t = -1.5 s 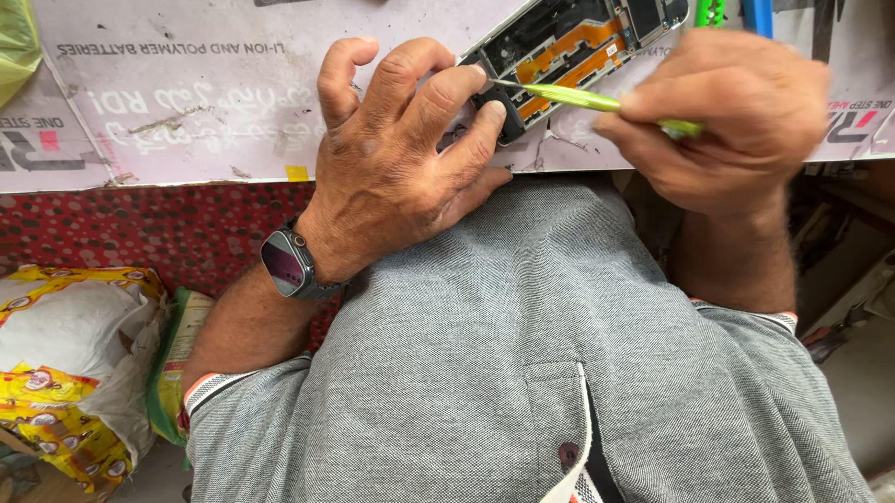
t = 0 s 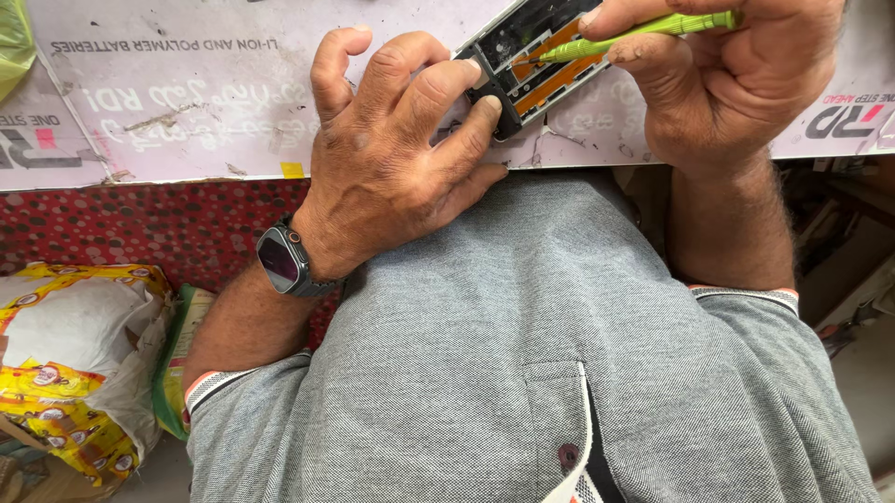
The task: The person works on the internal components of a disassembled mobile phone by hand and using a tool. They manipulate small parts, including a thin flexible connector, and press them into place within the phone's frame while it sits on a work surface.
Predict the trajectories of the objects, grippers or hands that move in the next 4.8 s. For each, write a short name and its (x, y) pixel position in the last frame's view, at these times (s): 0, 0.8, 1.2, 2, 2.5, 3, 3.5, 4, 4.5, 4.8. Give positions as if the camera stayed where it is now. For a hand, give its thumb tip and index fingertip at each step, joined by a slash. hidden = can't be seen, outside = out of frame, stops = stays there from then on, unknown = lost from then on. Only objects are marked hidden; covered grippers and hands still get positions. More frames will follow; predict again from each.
lime green precision screwdriver: (629, 38) (636, 38) (636, 39) (634, 37) (633, 37) (628, 48) (624, 46) (626, 52) (633, 59) (629, 59)
right hand: (631, 54)/(631, 3) (635, 52)/(638, 2) (637, 48)/outside unknown

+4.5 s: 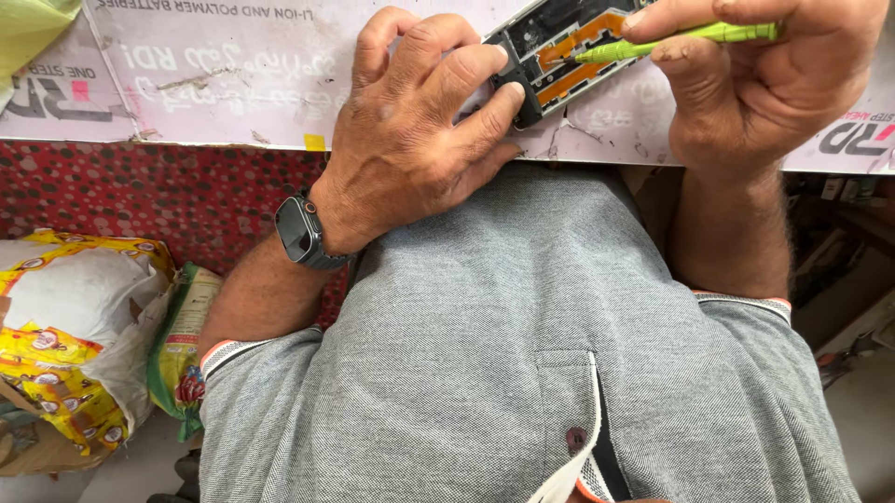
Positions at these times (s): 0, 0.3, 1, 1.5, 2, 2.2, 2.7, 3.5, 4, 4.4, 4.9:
lime green precision screwdriver: (664, 45) (661, 43) (666, 40) (657, 41) (691, 46) (709, 44) (662, 78) (778, 60) (563, 47) (528, 47) (531, 22)
left hand: (486, 152)/(505, 95) (489, 153)/(507, 96) (488, 150)/(505, 95) (486, 150)/(505, 100) (490, 154)/(496, 105) (486, 157)/(496, 112) (485, 155)/(484, 106) (487, 139)/(480, 87) (477, 133)/(474, 81) (480, 119)/(482, 70) (477, 98)/(477, 48)
right hand: (657, 53)/(710, 13) (656, 59)/(725, 0) (669, 52)/(678, 5) (656, 60)/(673, 34) (691, 45)/(715, 48) (665, 63)/(704, 54) (695, 49)/(735, 38) (718, 28)/(733, 29) (566, 50)/(565, 34) (541, 58)/(563, 31) (533, 23)/(530, 5)

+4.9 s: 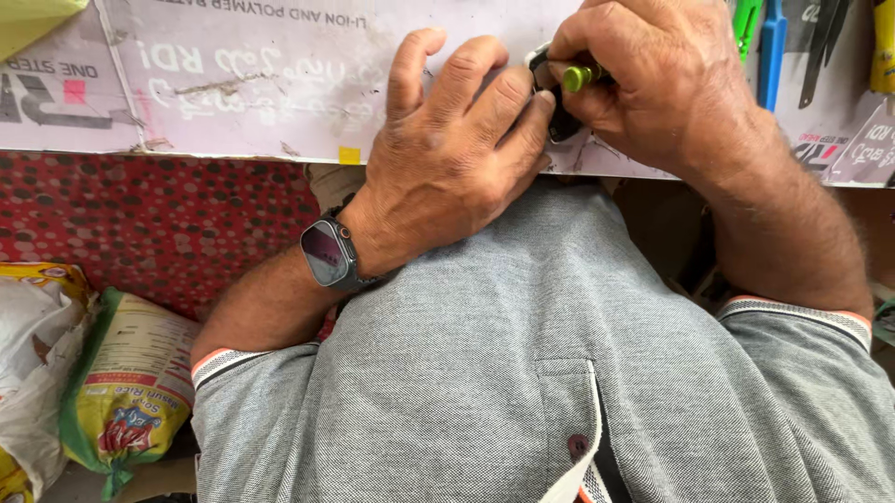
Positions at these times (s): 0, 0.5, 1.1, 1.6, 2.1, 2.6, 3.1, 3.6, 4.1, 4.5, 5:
lime green precision screwdriver: (576, 78) (593, 50) (596, 50) (593, 34) (577, 11) outside (707, 12) (666, 39) (665, 36) (666, 32) (635, 57)
left hand: (524, 141)/(530, 98) (507, 120)/(518, 95) (512, 124)/(519, 93) (518, 123)/(524, 94) (520, 124)/(531, 86) (528, 144)/(533, 91) stops
right hand: (574, 78)/(580, 65) (579, 64)/(578, 42) (565, 69)/(565, 41) (569, 61)/(567, 32) (568, 32)/(589, 17) (646, 25)/(652, 6) (690, 23)/outside (631, 56)/outside (628, 58)/outside (627, 55)/outside (581, 83)/(670, 21)

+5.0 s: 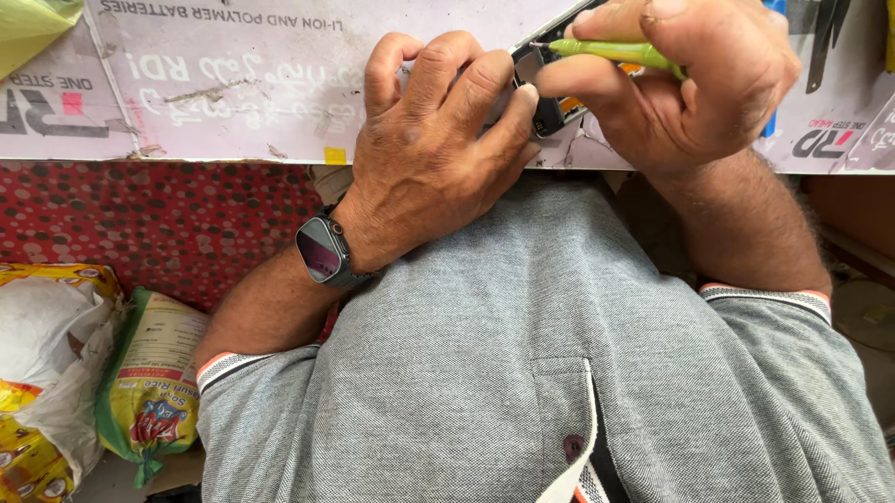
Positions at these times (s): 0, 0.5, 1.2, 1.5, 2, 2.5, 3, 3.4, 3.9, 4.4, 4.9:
lime green precision screwdriver: (615, 52) (601, 54) (588, 59) (590, 60) (603, 54) (619, 42) (616, 50) (593, 68) (586, 69) (609, 45) (606, 55)
right hand: (563, 80)/(649, 14) (610, 76)/(670, 18) (582, 80)/(611, 35) (586, 83)/(616, 35) (586, 90)/(606, 44) (609, 65)/(630, 8) (619, 63)/(628, 5) (588, 88)/(608, 33) (570, 84)/(598, 27) (586, 68)/(607, 14) (576, 73)/(601, 41)

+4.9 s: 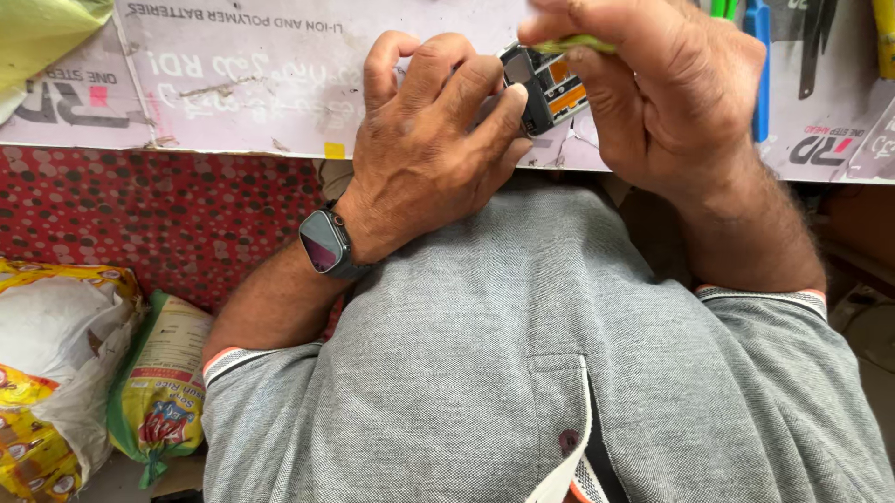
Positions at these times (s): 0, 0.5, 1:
right hand: (560, 61)/(581, 31) (566, 54)/(590, 41) (563, 56)/(592, 54)

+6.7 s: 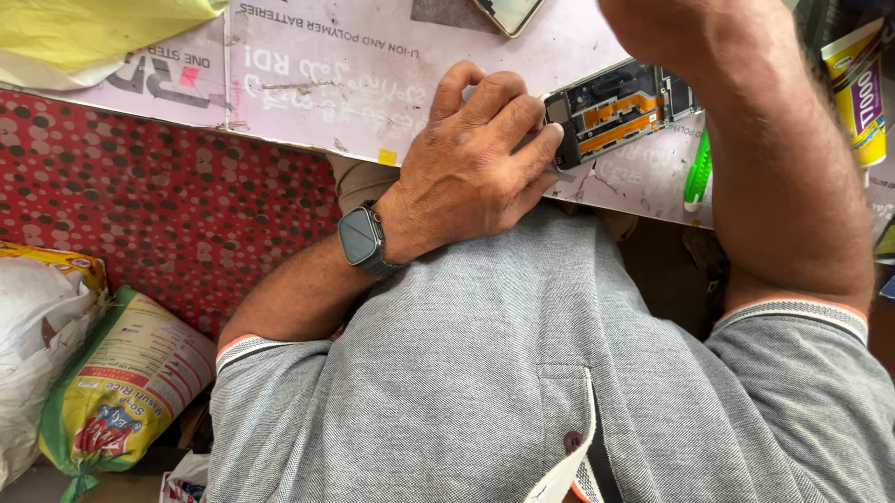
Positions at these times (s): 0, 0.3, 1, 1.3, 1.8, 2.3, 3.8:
lime green precision screwdriver: hidden hidden hidden outside outside outside (587, 159)
left hand: (543, 174)/(548, 133) (541, 177)/(552, 129) (540, 123)/(518, 122) (541, 134)/(514, 137) (536, 135)/(503, 148) (538, 135)/(504, 149) (537, 174)/(535, 117)

